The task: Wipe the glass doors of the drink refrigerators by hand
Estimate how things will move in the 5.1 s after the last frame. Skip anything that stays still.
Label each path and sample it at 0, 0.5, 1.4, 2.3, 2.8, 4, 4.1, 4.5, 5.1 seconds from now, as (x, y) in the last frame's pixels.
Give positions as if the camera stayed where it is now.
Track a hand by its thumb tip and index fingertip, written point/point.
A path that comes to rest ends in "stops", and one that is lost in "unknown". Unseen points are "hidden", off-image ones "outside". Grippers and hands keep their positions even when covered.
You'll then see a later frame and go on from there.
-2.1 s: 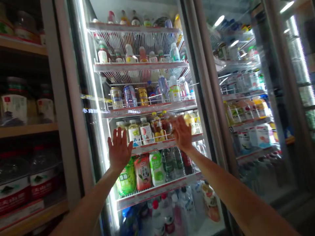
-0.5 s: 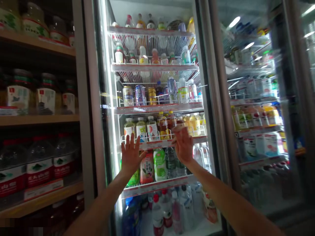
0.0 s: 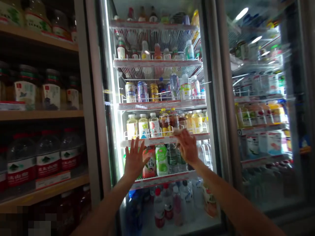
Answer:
small beige wiping cloth: (180, 135) (200, 136) (182, 153) (178, 161) (176, 166) (149, 154) (139, 186) (121, 169) (109, 143)
left hand: (149, 154)/(144, 140) (150, 157)/(145, 143) (154, 170)/(149, 155) (155, 176)/(149, 160) (156, 176)/(150, 160) (134, 185)/(129, 170) (130, 188)/(126, 173) (115, 188)/(109, 173) (111, 166)/(103, 151)
right hand: (181, 143)/(176, 134) (192, 145)/(195, 135) (186, 163)/(181, 154) unknown

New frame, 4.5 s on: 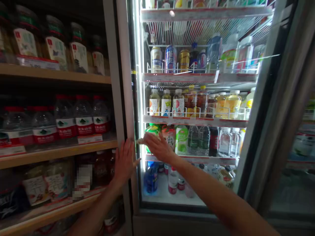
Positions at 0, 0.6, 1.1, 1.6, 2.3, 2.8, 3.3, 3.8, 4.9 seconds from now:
small beige wiping cloth: (144, 140) (134, 113) (142, 85) (217, 54) (189, 67) (193, 52) (174, 70) (240, 67) (212, 76)
left hand: (138, 155)/(133, 141) (136, 136)/(128, 120) (146, 111)/(139, 92) (156, 87)/(146, 67) (156, 87)/(145, 66) (155, 86)/(145, 67) (169, 85)/(164, 67) (184, 94)/(180, 76) (178, 101)/(176, 84)
right hand: (151, 147)/(142, 141) (142, 118)/(131, 112) (153, 89)/(142, 77) (215, 65)/(218, 47) (202, 72)/(195, 59) (187, 63)/(185, 46) (184, 80)/(179, 63) (232, 78)/(236, 63) (207, 91)/(204, 74)

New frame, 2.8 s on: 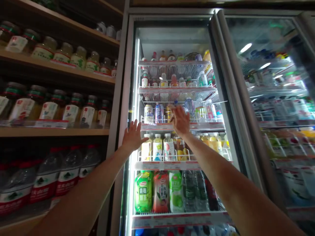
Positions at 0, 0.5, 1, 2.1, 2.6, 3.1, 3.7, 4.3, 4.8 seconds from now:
small beige wiping cloth: (174, 113) (162, 125) (208, 122) (190, 129) (187, 132) (174, 133) (160, 136) (138, 131) (173, 160)
left hand: (147, 137)/(140, 123) (158, 136)/(154, 123) (172, 142)/(167, 128) (167, 148)/(164, 134) (165, 151)/(160, 136) (188, 146)/(186, 136) (168, 143)/(167, 133) (153, 141)/(152, 131) (169, 159)/(174, 150)
right hand: (171, 120)/(168, 110) (170, 131)/(164, 121) (205, 129)/(205, 119) (189, 139)/(184, 127) (187, 142)/(185, 129) (182, 153)/(178, 140) (198, 153)/(198, 142) stops

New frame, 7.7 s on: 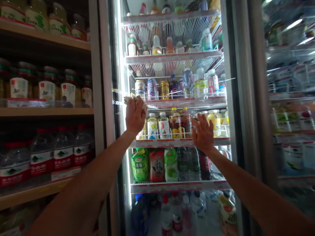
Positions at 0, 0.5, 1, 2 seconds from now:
small beige wiping cloth: (132, 102) (178, 127) (195, 104) (165, 123)
left hand: (149, 114)/(148, 102) (174, 130)/(181, 122) (205, 119)/(207, 109) (170, 139)/(175, 130)
right hand: (193, 130)/(192, 119) (195, 130)/(193, 119) (236, 134)/(239, 119) (188, 134)/(187, 121)

